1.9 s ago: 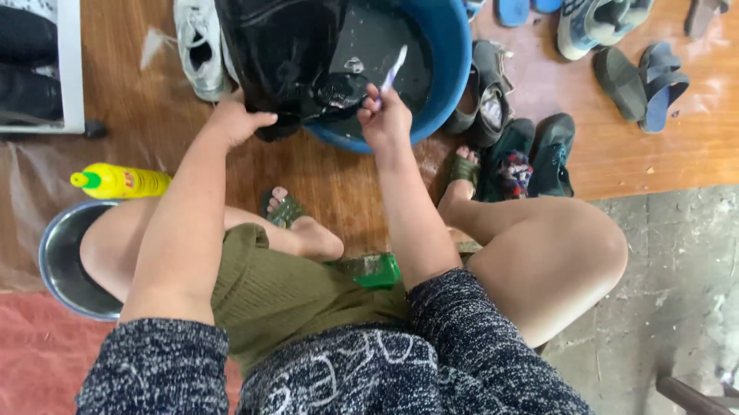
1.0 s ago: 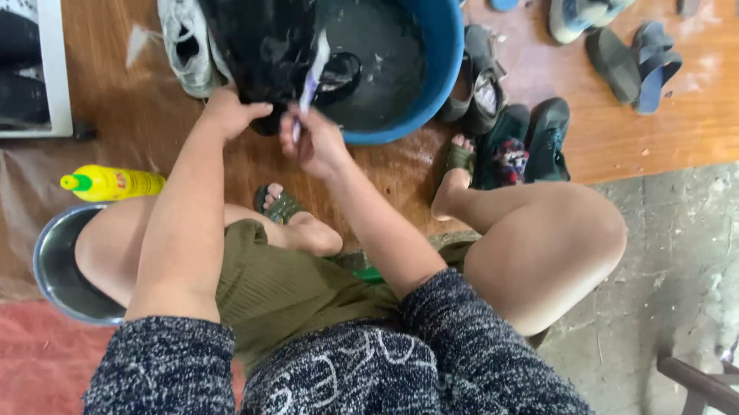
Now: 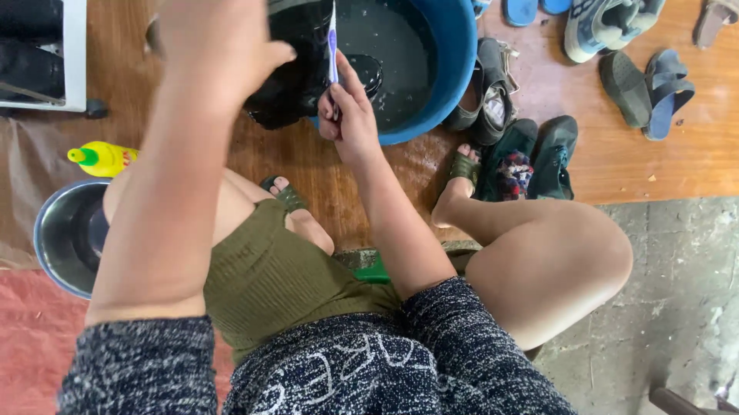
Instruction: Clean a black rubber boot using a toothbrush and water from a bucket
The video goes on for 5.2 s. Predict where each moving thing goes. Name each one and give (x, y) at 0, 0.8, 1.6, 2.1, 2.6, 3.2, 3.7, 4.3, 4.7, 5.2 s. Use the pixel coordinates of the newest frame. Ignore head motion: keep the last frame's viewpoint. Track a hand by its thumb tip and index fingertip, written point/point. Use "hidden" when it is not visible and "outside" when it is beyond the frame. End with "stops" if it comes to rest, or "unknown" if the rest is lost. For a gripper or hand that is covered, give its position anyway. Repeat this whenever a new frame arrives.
black rubber boot: (289, 69) (281, 74) (304, 69) (313, 69) (286, 67) (287, 71) stops
white and purple toothbrush: (333, 48) (407, 75) (350, 61) (362, 57) (363, 79) (374, 74) (383, 52) (415, 57) (389, 93) (347, 70)
left hand: (285, 47)/(253, 5) (278, 46)/outside (300, 55)/outside (307, 59)/outside (277, 21)/outside (278, 16)/outside (294, 35)/outside (290, 36)/outside (285, 38)/outside (289, 34)/(258, 3)
right hand: (332, 86)/(337, 51) (415, 81)/(420, 73) (374, 70)/(384, 84) (376, 63)/(392, 82) (381, 105)/(384, 113) (386, 102)/(387, 115) (401, 76)/(408, 89) (434, 79)/(432, 75) (412, 98)/(411, 96) (373, 82)/(372, 89)

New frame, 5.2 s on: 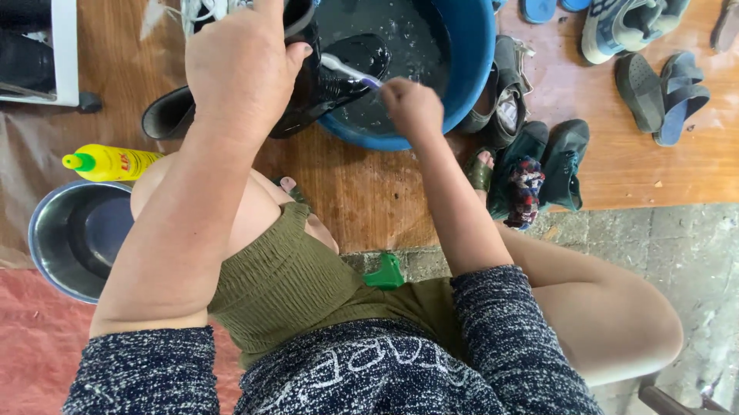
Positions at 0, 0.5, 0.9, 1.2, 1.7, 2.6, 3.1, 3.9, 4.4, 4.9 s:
black rubber boot: (303, 86) (308, 85) (308, 87) (310, 86) (303, 88) (314, 87) (314, 102) (336, 97) (267, 80) (286, 87)
white and purple toothbrush: (356, 74) (362, 78) (375, 77) (406, 66) (402, 60) (418, 58) (406, 71) (412, 46) (406, 66) (397, 23)
left hand: (300, 44)/(269, 12) (301, 49)/(274, 11) (307, 48)/(277, 9) (309, 48)/outside (301, 50)/(272, 19) (311, 69)/(284, 16) (314, 115)/(343, 85) (332, 94)/(323, 63) (255, 5)/(231, 1) (325, 53)/(324, 35)
right hand: (383, 87)/(381, 93) (386, 95)/(388, 102) (398, 106)/(398, 114) (417, 94)/(417, 115) (418, 90)/(423, 112) (432, 78)/(422, 76) (425, 84)/(420, 85) (434, 78)/(428, 77) (424, 92)/(417, 95) (371, 75)/(380, 36)

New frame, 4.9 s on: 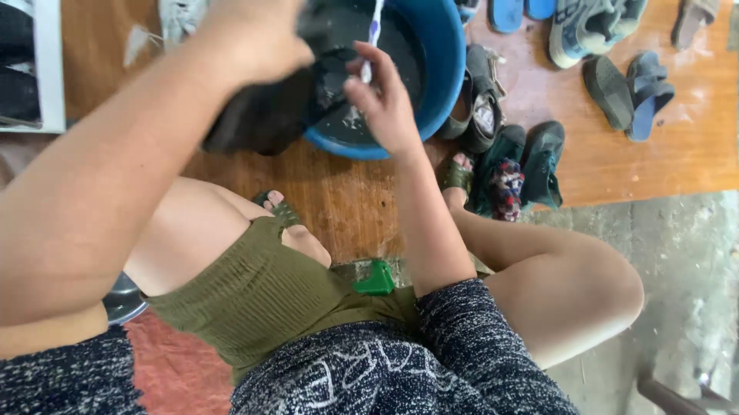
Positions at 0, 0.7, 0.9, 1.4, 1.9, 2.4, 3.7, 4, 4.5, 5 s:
black rubber boot: (271, 101) (312, 133) (317, 147) (410, 182) (460, 121) (510, 109) stops
white and purple toothbrush: (373, 37) (318, 25) (267, 28) (302, 52) (350, 97) (336, 70) (378, 61) (401, 103) (388, 80) (395, 95)
left hand: (307, 67)/(305, 52) (338, 34)/(334, 57) (279, 9)/(274, 19) (288, 92)/(285, 98) (337, 123)/(337, 118) (319, 89)/(315, 86) (360, 91)/(363, 69) (375, 127)/(383, 106) (372, 112)/(374, 90) (367, 124)/(378, 101)
right hand: (352, 87)/(358, 50) (329, 141)/(328, 126) (377, 134)/(349, 135) (456, 152)/(436, 143) (524, 115)/(529, 101) (563, 122)/(560, 99) (584, 121)/(580, 93) stops

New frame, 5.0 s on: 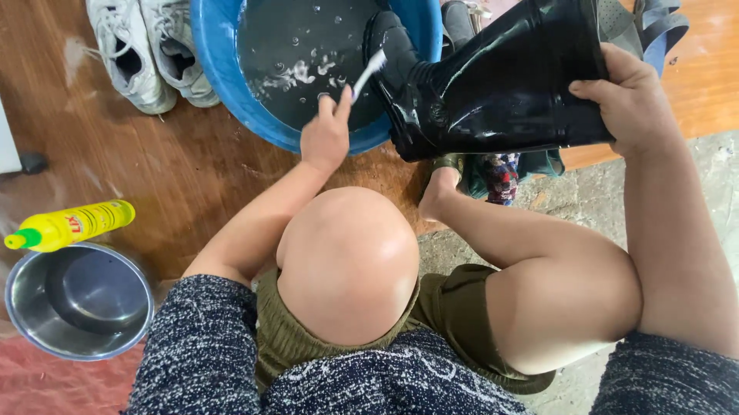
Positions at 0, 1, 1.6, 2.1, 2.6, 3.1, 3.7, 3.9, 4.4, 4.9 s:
white and purple toothbrush: (364, 78) (360, 60) (351, 25) (333, 47) (353, 66) (345, 52) (308, 49) (374, 70) (340, 40) (309, 46)
left hand: (338, 114)/(346, 88) (328, 84)/(338, 62) (318, 58)/(328, 30) (308, 82)/(315, 56) (324, 100)/(327, 76) (324, 89)/(324, 64) (297, 75)/(295, 71) (340, 104)/(347, 80) (323, 81)/(325, 55) (297, 86)/(293, 58)
right hand: (576, 90)/(571, 58) (579, 90)/(577, 62) (578, 89)/(580, 69) (580, 91)/(580, 62) (579, 89)/(578, 62) (579, 88)/(578, 63) (582, 91)/(583, 67) (582, 89)/(581, 62) stops

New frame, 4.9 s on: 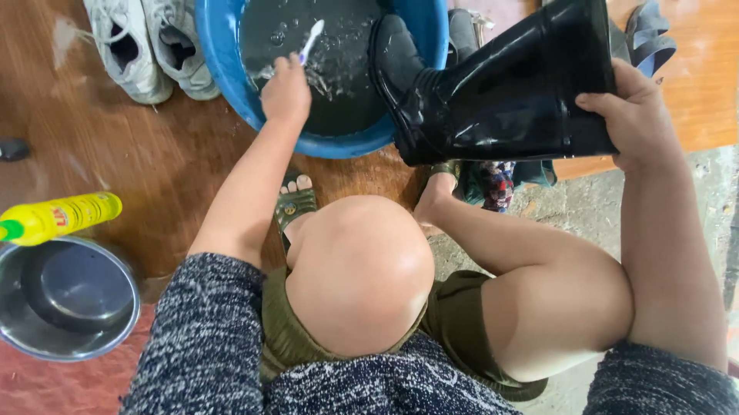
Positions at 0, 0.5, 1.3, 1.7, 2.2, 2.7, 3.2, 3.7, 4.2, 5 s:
white and purple toothbrush: (309, 44) (351, 34) (387, 49) (327, 30) (319, 48) (399, 107) (402, 92) (391, 96) (385, 82) (327, 73)
left hand: (296, 84)/(293, 55) (331, 67)/(332, 47) (349, 73)/(360, 50) (316, 47)/(305, 41) (303, 80)/(300, 66) (373, 126)/(379, 123) (377, 116)/(384, 116) (367, 117)/(370, 121) (360, 101)/(361, 105) (301, 96)/(307, 94)
right hand: (580, 102)/(580, 73) (582, 101)/(583, 77) (569, 102)/(569, 90) (569, 101)/(566, 75) (577, 94)/(578, 72) (574, 93)/(573, 68) stops

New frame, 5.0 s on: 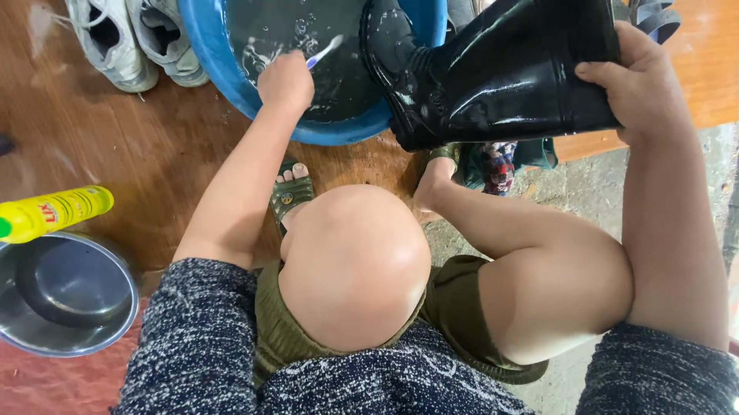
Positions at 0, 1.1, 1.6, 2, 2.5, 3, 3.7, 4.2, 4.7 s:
white and purple toothbrush: (321, 54) (330, 19) (349, 21) (382, 43) (368, 31) (333, 26) (303, 53) (367, 23) (364, 38)
left hand: (295, 79)/(301, 77) (312, 43)/(316, 50) (324, 41)/(326, 55) (351, 62)/(352, 71) (339, 51)/(338, 62) (311, 46)/(313, 52) (284, 70)/(285, 74) (330, 40)/(326, 50) (333, 46)/(327, 57)
right hand: (582, 70)/(581, 41) (578, 73)/(577, 46) (581, 67)/(580, 40) (597, 50)/(598, 35) (592, 56)/(592, 40) (590, 64)/(596, 52) (592, 57)/(593, 44) (591, 49)/(594, 38) (587, 37)/(604, 37)

